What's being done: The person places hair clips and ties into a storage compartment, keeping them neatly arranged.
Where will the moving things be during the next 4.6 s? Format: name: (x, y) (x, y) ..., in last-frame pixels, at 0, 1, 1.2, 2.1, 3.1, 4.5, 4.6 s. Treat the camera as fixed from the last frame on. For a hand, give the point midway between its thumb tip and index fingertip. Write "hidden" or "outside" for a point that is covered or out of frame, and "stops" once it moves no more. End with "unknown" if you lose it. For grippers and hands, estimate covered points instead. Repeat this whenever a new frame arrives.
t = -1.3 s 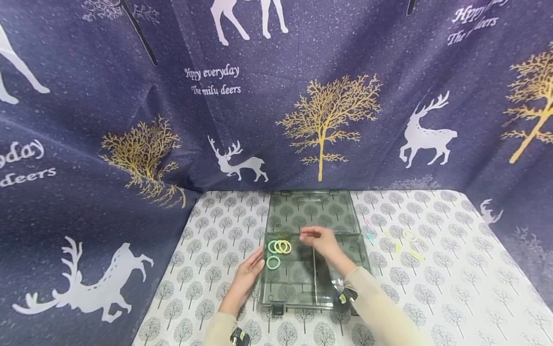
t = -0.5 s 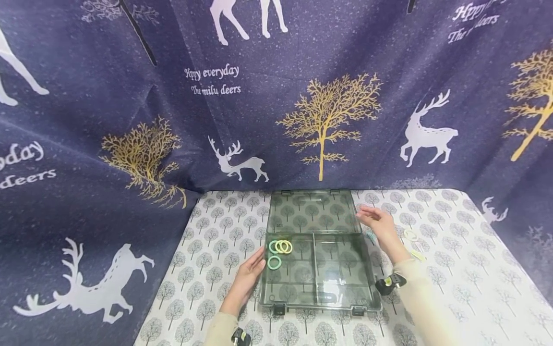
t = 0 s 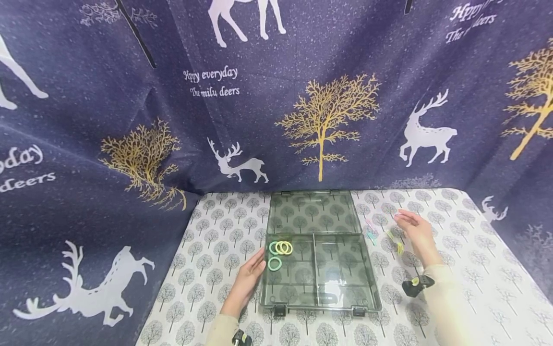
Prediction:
peach hair tie: (410, 233) (410, 234) (410, 234) (397, 222) (312, 237) (279, 262) (279, 262)
right hand: (396, 214) (414, 232) (414, 233) (399, 221) (316, 235) (282, 264) (282, 264)

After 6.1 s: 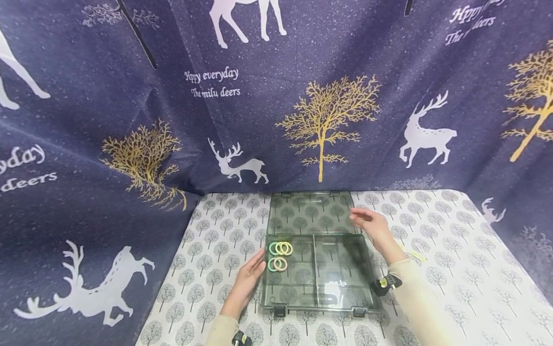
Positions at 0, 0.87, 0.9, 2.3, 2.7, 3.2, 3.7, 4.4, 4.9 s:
blue hair clip: (372, 238) (371, 238) (371, 238) (371, 227) (351, 225) (330, 236) (322, 244) (318, 248) (317, 248)
right hand: (351, 214) (374, 233) (374, 234) (372, 225) (352, 225) (330, 235) (323, 245) (319, 251) (317, 251)

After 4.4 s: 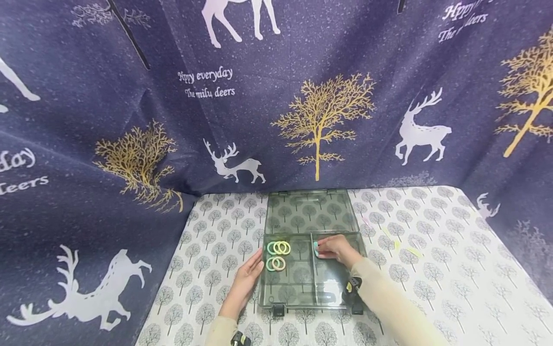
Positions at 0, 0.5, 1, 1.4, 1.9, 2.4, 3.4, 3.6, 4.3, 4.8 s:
pink hair clip: (365, 224) (365, 224) (365, 224) (365, 224) (365, 224) (365, 224) (365, 221) (364, 213) (332, 225) (325, 243)
right hand: (317, 250) (315, 249) (317, 247) (326, 228) (359, 208) (369, 216) (368, 219) (365, 214) (333, 226) (324, 245)

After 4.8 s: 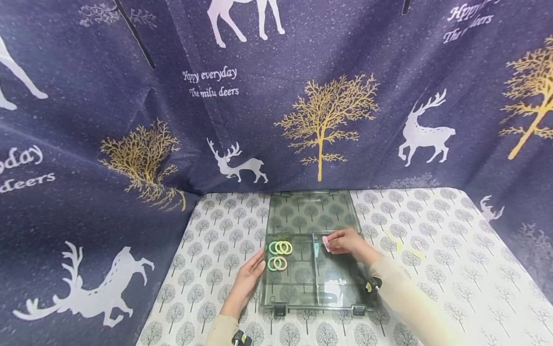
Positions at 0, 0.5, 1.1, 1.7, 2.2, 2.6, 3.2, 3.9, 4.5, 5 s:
pale green hair clip: (390, 234) (390, 234) (390, 234) (390, 234) (390, 234) (389, 233) (388, 232) (385, 227) (364, 223) (338, 238)
right hand: (326, 246) (324, 250) (323, 251) (324, 250) (345, 232) (377, 218) (389, 232) (387, 227) (364, 221) (337, 238)

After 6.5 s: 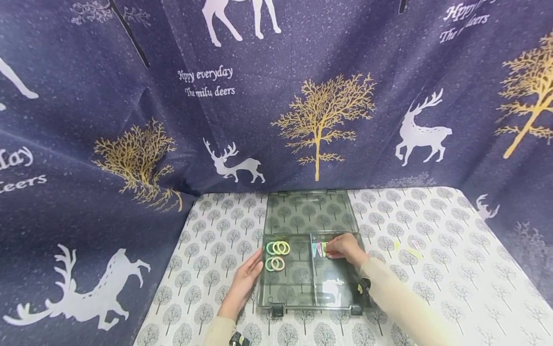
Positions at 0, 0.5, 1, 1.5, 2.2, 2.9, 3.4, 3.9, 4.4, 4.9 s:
yellow hair clip: (396, 246) (396, 246) (396, 246) (396, 246) (396, 245) (390, 235) (368, 227) (339, 236) (329, 246) (329, 248)
right hand: (325, 250) (331, 246) (372, 228) (399, 238) (398, 248) (392, 239) (369, 227) (340, 238) (330, 248) (330, 250)

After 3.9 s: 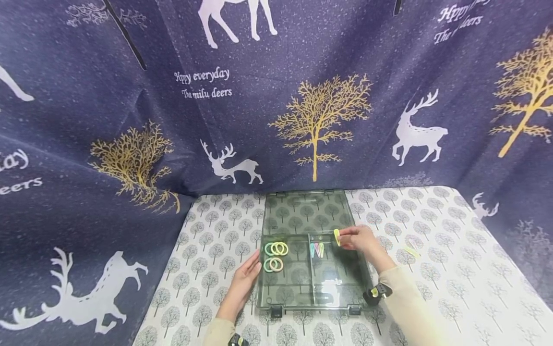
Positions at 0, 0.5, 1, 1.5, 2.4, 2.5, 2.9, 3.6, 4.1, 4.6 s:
yellow hair clip: (337, 236) (327, 247) stops
right hand: (338, 238) (328, 248) (328, 250) (328, 251) (350, 229) (358, 226) (394, 227) (416, 241) (417, 246) (409, 236)

